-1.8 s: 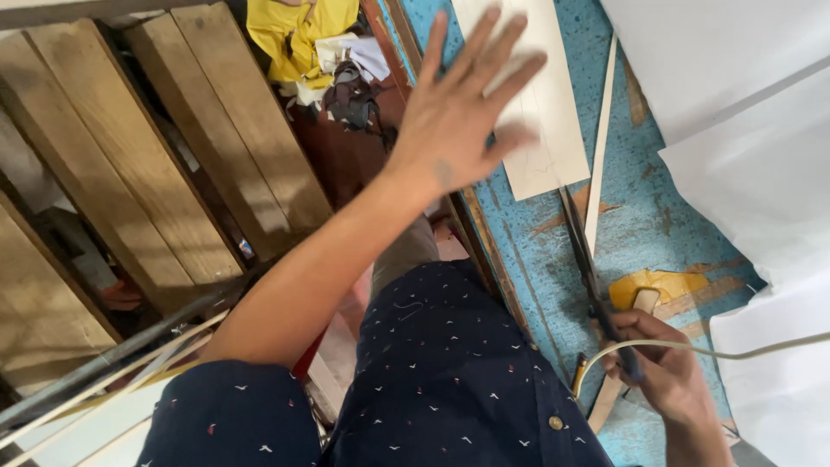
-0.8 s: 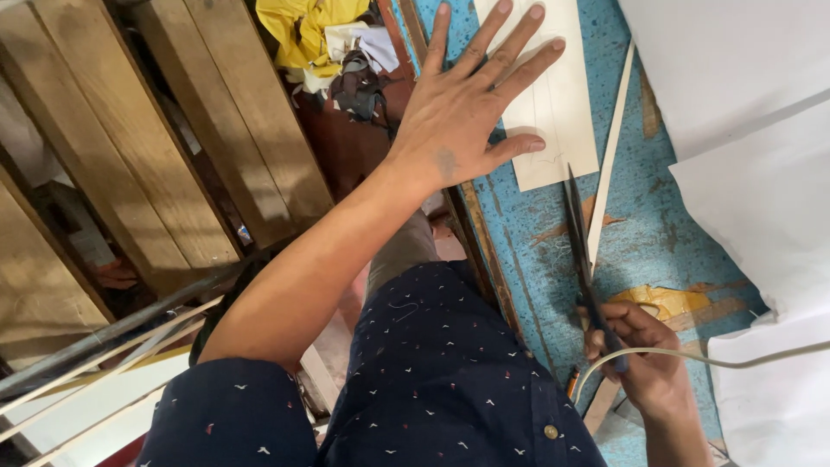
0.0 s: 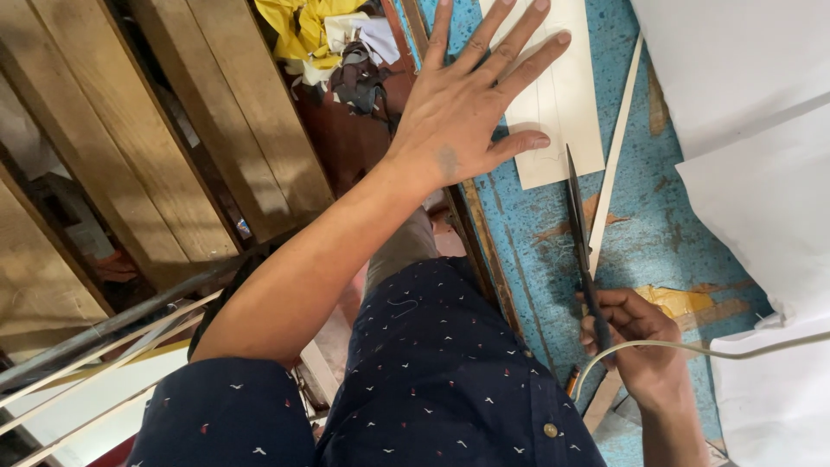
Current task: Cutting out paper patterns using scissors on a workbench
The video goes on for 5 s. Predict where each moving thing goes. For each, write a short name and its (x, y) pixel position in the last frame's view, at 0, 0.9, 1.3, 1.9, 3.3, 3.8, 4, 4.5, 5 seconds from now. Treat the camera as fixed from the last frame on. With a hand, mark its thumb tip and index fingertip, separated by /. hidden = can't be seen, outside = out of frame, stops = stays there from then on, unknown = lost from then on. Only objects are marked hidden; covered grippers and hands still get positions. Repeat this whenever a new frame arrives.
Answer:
large black scissors: (584, 263) (584, 261) (585, 259) (584, 264) (562, 208) (563, 262) (563, 252) (564, 244) (553, 214)
cream pattern paper sheet: (555, 80) (554, 83) (554, 83) (552, 93) (512, 28) (508, 65) (509, 68) (508, 70) (504, 62)
left hand: (554, 134)/(566, 40) (552, 139)/(566, 40) (551, 145)/(568, 38) (558, 179)/(573, 63) (501, 1)/outside (507, 96)/outside (505, 95)/outside (508, 100)/outside (491, 66)/outside
right hand: (589, 319)/(583, 299) (593, 320)/(585, 297) (592, 318)/(585, 297) (592, 326)/(590, 306) (570, 258)/(563, 254) (576, 314)/(568, 298) (572, 303)/(562, 289) (572, 302)/(570, 286) (555, 276)/(551, 259)

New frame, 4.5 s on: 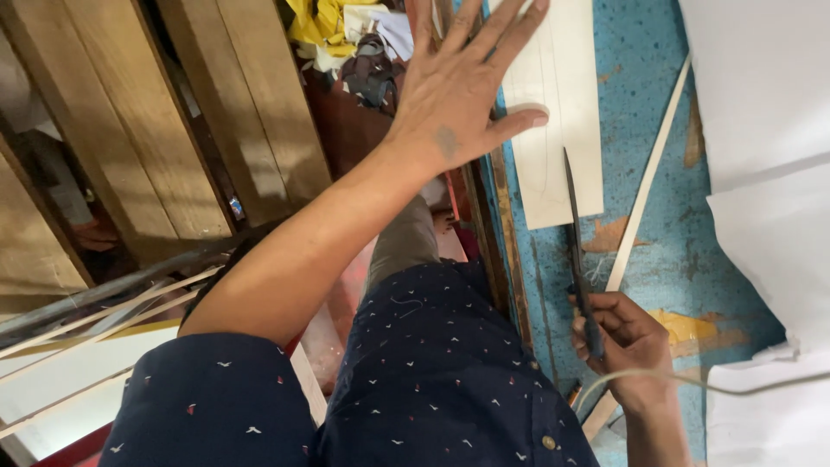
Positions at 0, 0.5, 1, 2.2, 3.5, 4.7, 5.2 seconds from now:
large black scissors: (578, 259) (574, 230) (575, 198) (583, 175) (589, 170) (587, 161) (589, 134)
cream pattern paper sheet: (555, 84) (551, 76) (553, 61) (548, 32) (551, 24) (552, 11) (554, 1)
left hand: (548, 113)/(543, 5) (536, 78)/(543, 5) (537, 79)/(546, 11) (534, 31)/outside (523, 75)/(543, 44) outside outside
right hand: (581, 316)/(579, 301) (571, 290)/(567, 273) (571, 264)/(565, 250) (582, 247)/(586, 232) (595, 239)/(592, 234) (585, 237)/(578, 223) (588, 205)/(583, 195)

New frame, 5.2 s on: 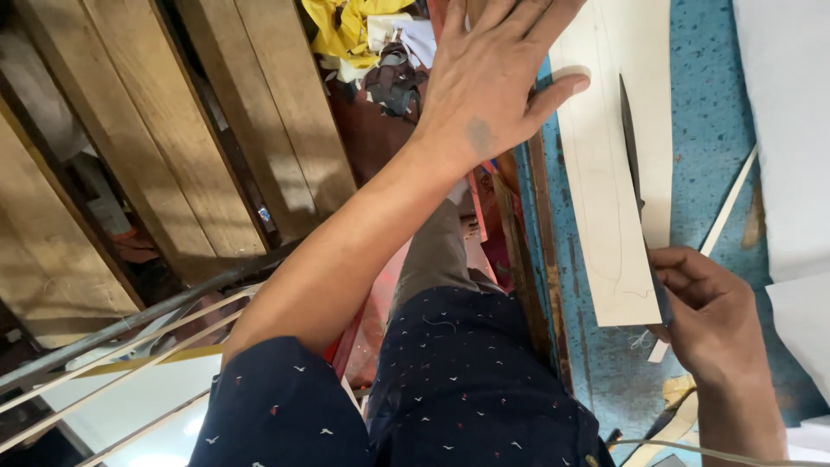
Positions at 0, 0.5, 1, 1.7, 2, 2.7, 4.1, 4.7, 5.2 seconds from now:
large black scissors: (639, 201) (642, 200) (645, 187) (646, 169) (647, 153) (645, 139) (658, 293) (616, 277) (593, 248)
cream pattern paper sheet: (612, 84) (607, 78) (613, 77) (614, 73) (612, 57) (611, 50) (627, 68) (612, 110) (592, 102)
left hand: (588, 72)/outside (588, 73)/outside (590, 76)/outside (594, 81)/outside (598, 82)/outside (600, 82)/outside (556, 47)/(538, 66) (559, 157)/(566, 114) (563, 158)/(565, 108)
right hand: (638, 276)/(632, 261) (642, 274)/(638, 263) (651, 260)/(648, 244) (657, 244)/(656, 224) (648, 229)/(654, 211) (644, 208)/(653, 195) (668, 356)/(648, 333) (620, 342)/(608, 316) (589, 300)/(581, 288)

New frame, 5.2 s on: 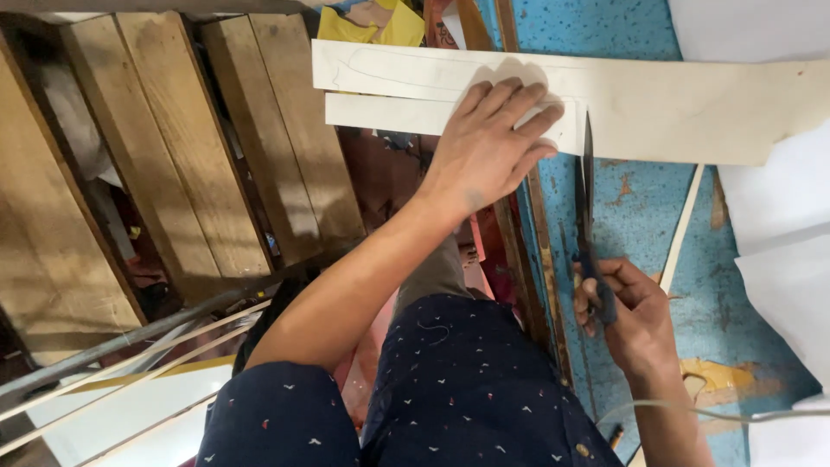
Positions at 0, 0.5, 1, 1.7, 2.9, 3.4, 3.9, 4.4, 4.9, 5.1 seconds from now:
large black scissors: (586, 233) (587, 220) (588, 221) (587, 220) (587, 222) (585, 219) (590, 212) (591, 204) stops
left hand: (555, 149)/(555, 108) (556, 151)/(555, 110) (554, 153)/(556, 110) (552, 151)/(555, 110) (553, 150)/(555, 110) (551, 148)/(555, 109) (551, 106)/(553, 69) stops
right hand: (585, 281)/(577, 272) (583, 270)/(577, 261) (590, 271)/(588, 265) (589, 275)/(580, 261) (580, 276)/(577, 263) (578, 271)/(576, 263) (588, 269)/(583, 258) (588, 260)/(585, 247) (596, 257)/(588, 249) (593, 256)/(586, 249)

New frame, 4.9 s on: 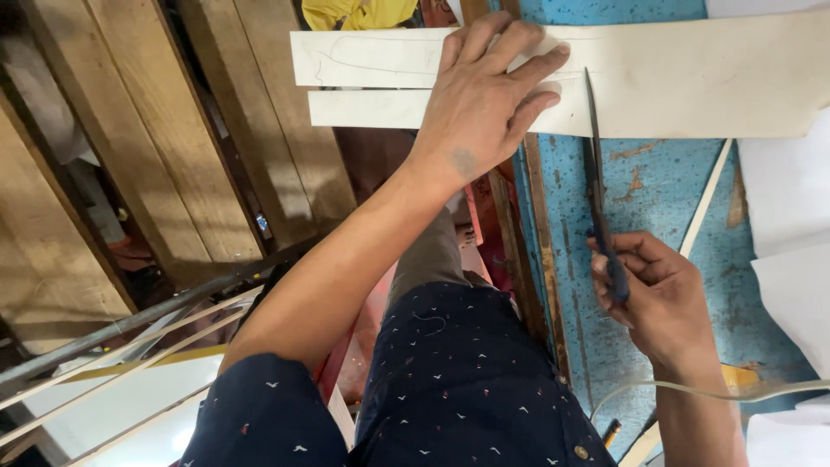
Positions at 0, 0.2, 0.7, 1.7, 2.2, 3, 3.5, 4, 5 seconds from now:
large black scissors: (597, 197) (596, 193) (606, 276) (686, 348) (707, 385) stops
cream pattern paper sheet: (577, 75) (577, 72) (626, 79) (747, 142) (786, 183) (792, 164) stops
cream paper strip with a wide end: hidden hidden (561, 137) (653, 151) (741, 160) (702, 413) (666, 425) (627, 400) (569, 313)
left hand: (555, 96)/(560, 50) (555, 96)/(561, 50) (571, 121)/(581, 74) (637, 175)/(681, 134) (759, 164)/(740, 145) (724, 424)/(743, 410) (686, 431)/(701, 423) (646, 405)/(661, 400) (597, 367)/(620, 362)
right hand: (599, 256)/(591, 246) (596, 255)/(588, 246) (603, 316)/(594, 303) (605, 371)/(647, 374) (627, 444)/(580, 393) outside/(523, 463) (499, 385)/(514, 380) (508, 414)/(507, 412) unknown

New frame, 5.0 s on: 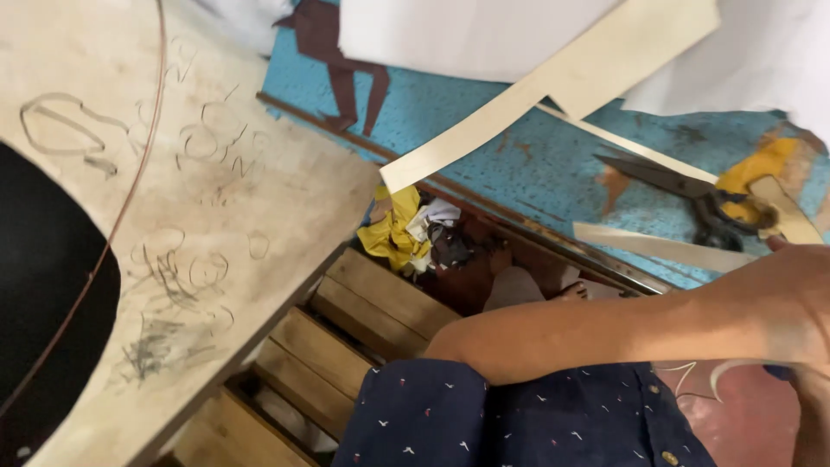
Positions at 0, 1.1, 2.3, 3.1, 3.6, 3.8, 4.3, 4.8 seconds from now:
large black scissors: (698, 192) (698, 192) (555, 247) (503, 208) (511, 210) (517, 212) (532, 228) (528, 234)
cream pattern paper sheet: (577, 71) (572, 71) (521, 144) (538, 153) (535, 156) (535, 154) (537, 157) (535, 166)
left hand: (761, 268)/(769, 244) (539, 115)/(514, 90) (490, 167)/(483, 167) (501, 178)/(495, 174) (496, 180)/(492, 178) (496, 180)/(492, 178) (498, 185)/(494, 182) (500, 188)/(494, 183)

